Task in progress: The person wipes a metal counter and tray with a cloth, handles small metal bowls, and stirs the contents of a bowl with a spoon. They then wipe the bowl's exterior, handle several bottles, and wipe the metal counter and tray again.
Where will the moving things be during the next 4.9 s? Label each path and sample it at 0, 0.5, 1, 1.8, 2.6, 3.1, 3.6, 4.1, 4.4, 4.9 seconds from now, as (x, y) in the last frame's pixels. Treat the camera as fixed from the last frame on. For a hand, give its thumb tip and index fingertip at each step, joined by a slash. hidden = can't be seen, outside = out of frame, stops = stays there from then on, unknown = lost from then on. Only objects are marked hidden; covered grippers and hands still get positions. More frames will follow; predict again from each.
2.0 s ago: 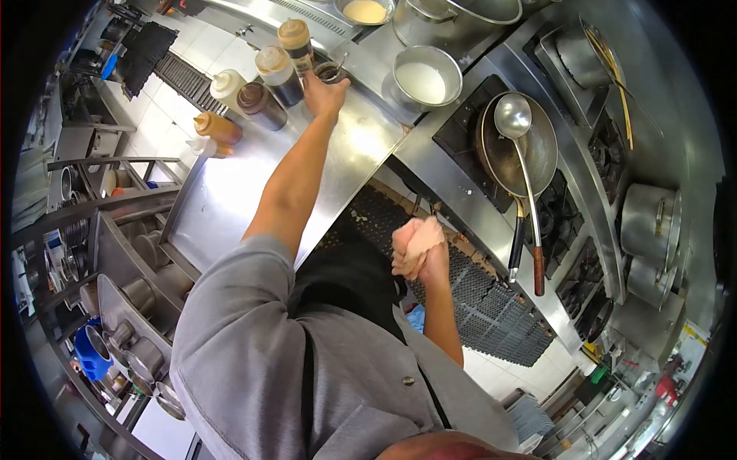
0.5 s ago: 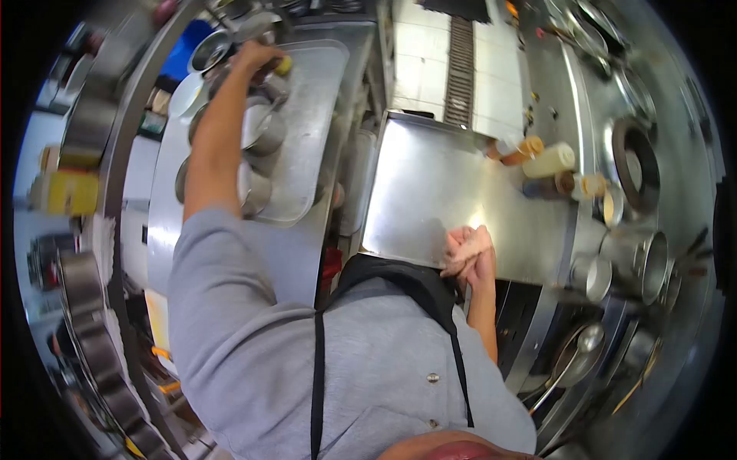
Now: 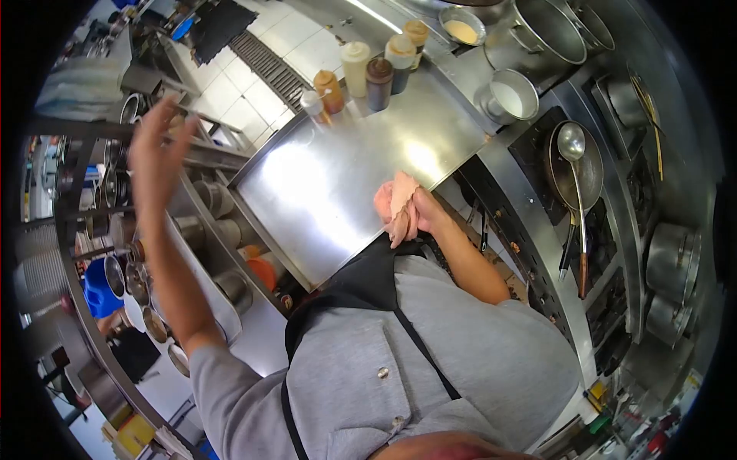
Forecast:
pink cloth: (397, 207) (451, 240) (483, 158) (294, 227) (307, 338) (294, 349) (260, 389) (267, 400) (261, 399) (248, 383)
labeled sauce bottle with tan cap: (415, 40) (417, 45) (456, 28) (215, 311) (261, 397) (272, 389) (273, 392) (270, 391) stops
left hand: (191, 117)/(173, 94) (422, 39)/(417, 21) (434, 19)/outside (203, 301)/(177, 291) (250, 392)/(240, 397) (313, 371)/(296, 379) (284, 375)/(271, 390) (282, 370)/(264, 375) (267, 369)/(262, 377) (287, 387)/(282, 400)
right hand: (399, 177)/(387, 200) (465, 222)/(447, 225) (501, 135)/(478, 132) (255, 212)/(247, 220) (299, 349)/(302, 345) (283, 363)/(284, 354) (258, 406)/(253, 404) (274, 403)/(270, 407) (266, 404)/(249, 403) (242, 391)/(227, 380)

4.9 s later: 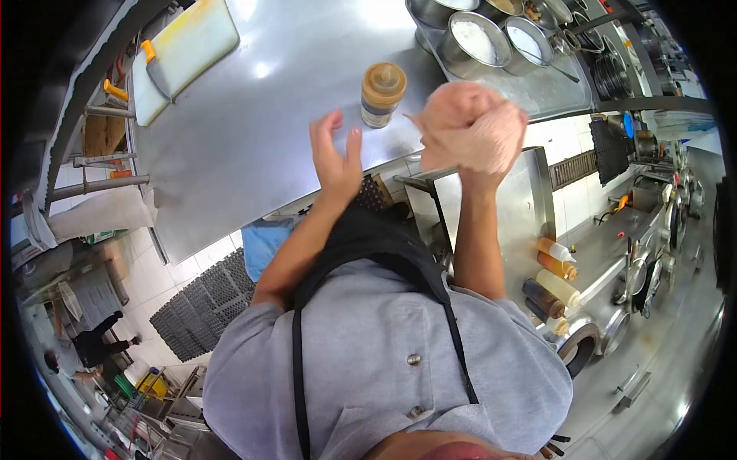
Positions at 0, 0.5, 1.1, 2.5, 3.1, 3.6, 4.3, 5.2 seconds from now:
pink cloth: (466, 127) (445, 130) (365, 95) (476, 214) (481, 237) (475, 315) (467, 341) (525, 261)
labeled sauce bottle with tan cap: (381, 94) (381, 94) (335, 107) (540, 103) (532, 102) stops
dark brown squeeze bottle: (544, 298) (544, 298) (544, 298) (544, 298) (544, 298) (544, 298) (550, 301) (584, 259)
left hand: (377, 132)/(341, 103) (378, 134)/(359, 96) (332, 79)/(324, 77) (558, 109)/(554, 72) (556, 87)/(549, 47) (557, 319)/(567, 318) (547, 317)/(566, 302) (597, 270)/(618, 251)
right hand: (468, 115)/(477, 92) (451, 106)/(428, 94) (350, 78)/(343, 78) (498, 192)/(485, 200) (502, 223)/(490, 226) (492, 313)/(487, 307) (480, 347)/(482, 338) (552, 257)/(544, 262)

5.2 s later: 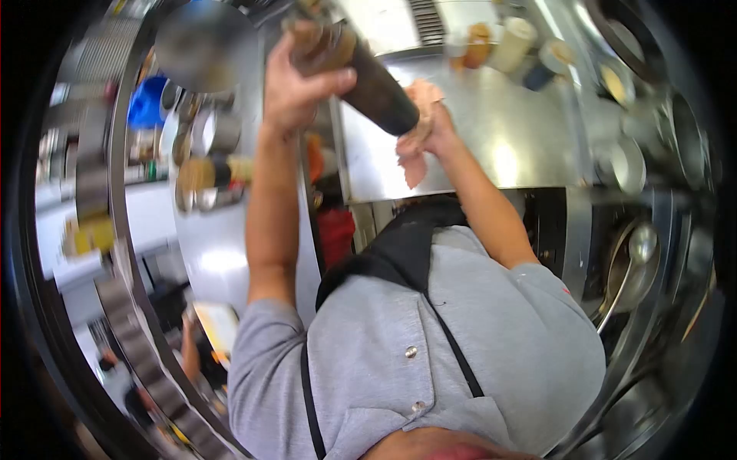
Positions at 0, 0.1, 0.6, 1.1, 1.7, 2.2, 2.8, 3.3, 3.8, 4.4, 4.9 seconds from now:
pink cloth: (418, 129) (413, 127) (411, 137) (442, 138) (528, 209) (557, 144) (363, 70) (359, 124) (413, 137) (414, 136) (431, 139)
dark brown squeeze bottle: (359, 78) (298, 81) (223, 143) stops
clear squeeze bottle of black sauce: (546, 66) (546, 66) (546, 66) (546, 66) (553, 58) (529, 94) (327, 83) (282, 83) (207, 94) (221, 112) (223, 110)
left hand: (342, 75)/(329, 28) (279, 66)/(255, 41) (205, 115)/(161, 117) (188, 105)/(155, 102) (572, 72)/(552, 40) (547, 90)/(542, 60) (330, 65)/(301, 45) (272, 53)/(239, 54) (202, 65)/(152, 90) (193, 87)/(157, 105) (188, 92)/(164, 108)
right hand: (420, 84)/(422, 99) (408, 99)/(412, 112) (402, 108)/(410, 121) (445, 111)/(434, 123) (548, 193)/(533, 189) (574, 140)/(559, 134) (345, 83)/(338, 45) (353, 123)/(362, 107) (408, 138)/(416, 130) (411, 134)/(419, 128) (430, 134)/(437, 129)

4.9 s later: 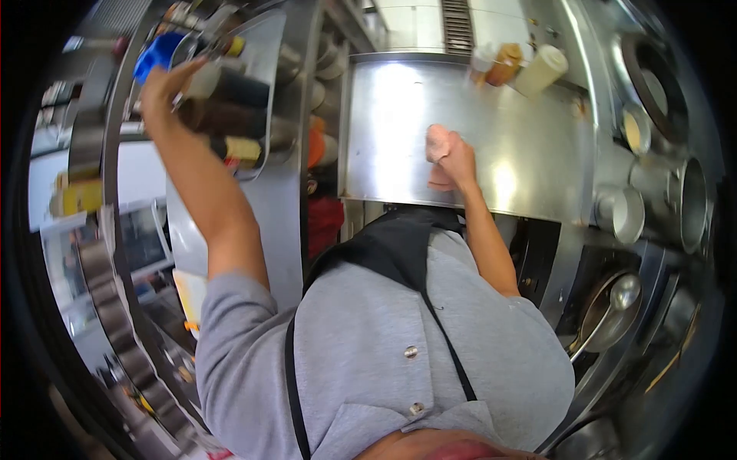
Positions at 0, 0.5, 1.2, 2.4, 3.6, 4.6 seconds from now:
pink cloth: (438, 149) (485, 187) (578, 165) (446, 143) (534, 199) (415, 125)
cream-colored squeeze bottle: (540, 71) (542, 70) (556, 117) (229, 58) (240, 55) (240, 55)
orange squeeze bottle: (503, 64) (503, 64) (503, 64) (503, 64) (535, 55) (240, 25)
left hand: (197, 60)/(170, 72) (563, 103)/(539, 59) (581, 134)/(587, 92) (220, 21)/(178, 16) (537, 46)/(533, 29) (240, 8)/(219, 2)
right hand: (437, 145)/(446, 141) (484, 193)/(494, 184) (587, 165)/(579, 144) (452, 119)/(440, 133) (558, 181)/(548, 184) (415, 99)/(406, 97)

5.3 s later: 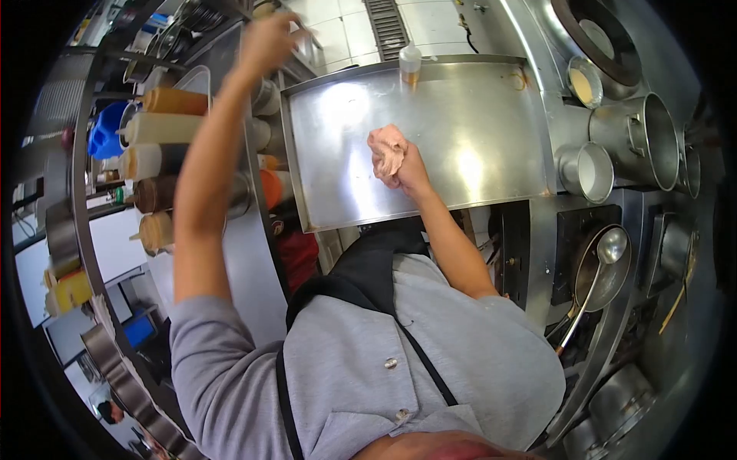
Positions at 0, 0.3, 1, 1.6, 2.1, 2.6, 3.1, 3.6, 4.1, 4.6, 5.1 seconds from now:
pink cloth: (387, 153) (431, 174) (362, 97) (374, 134) (377, 132) (366, 168) (394, 207) (434, 163) stops
small clear squeeze bottle of amber liquid: (410, 66) (416, 65) (311, 79) (183, 79) stops
metal bowl of white liquid: (587, 171) (587, 171) (587, 171) (587, 171) (587, 171) (587, 171) (587, 171) (589, 172) (564, 142) (288, 254) (227, 286)
left hand: (311, 30)/(298, 18) (425, 66)/(412, 48) (311, 79)/(302, 59) (178, 53)/(141, 62) (184, 34)/(164, 45) (340, 182)/(347, 157) (338, 218)/(335, 203) (344, 215)/(334, 200) (331, 230)/(323, 220) (329, 287)/(323, 279) (327, 308)/(323, 302)
right hand: (382, 143)/(377, 142) (431, 156)/(428, 153) (355, 82)/(345, 90) (360, 108)/(354, 114) (363, 110)/(362, 118) (375, 164)/(366, 173) (445, 209)/(442, 195) (591, 187)/(600, 197) (572, 169)/(577, 158) (296, 238)/(288, 233) (225, 277)/(228, 268)

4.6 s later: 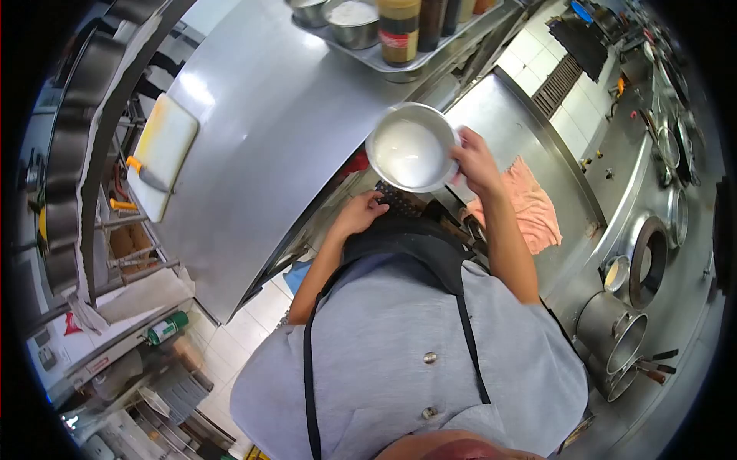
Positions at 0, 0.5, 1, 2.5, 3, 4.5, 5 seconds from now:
pink cloth: (524, 209) (524, 209) (516, 212) (551, 172) (514, 120) (554, 242) (573, 179)
metal bowl of white liquid: (412, 147) (304, 104) stops
left hand: (387, 203)/(380, 193) (353, 216)/(348, 208) (437, 165)/(433, 157) (461, 103)/(449, 101) (464, 100)/(452, 99) (461, 110)/(445, 116) (467, 116)/(452, 114)
right hand: (450, 149)/(447, 139) (339, 95)/(345, 93) (541, 206)/(551, 226) (542, 140)/(552, 134) (496, 89)/(495, 76) (570, 228)/(584, 234) (585, 178)/(582, 172)

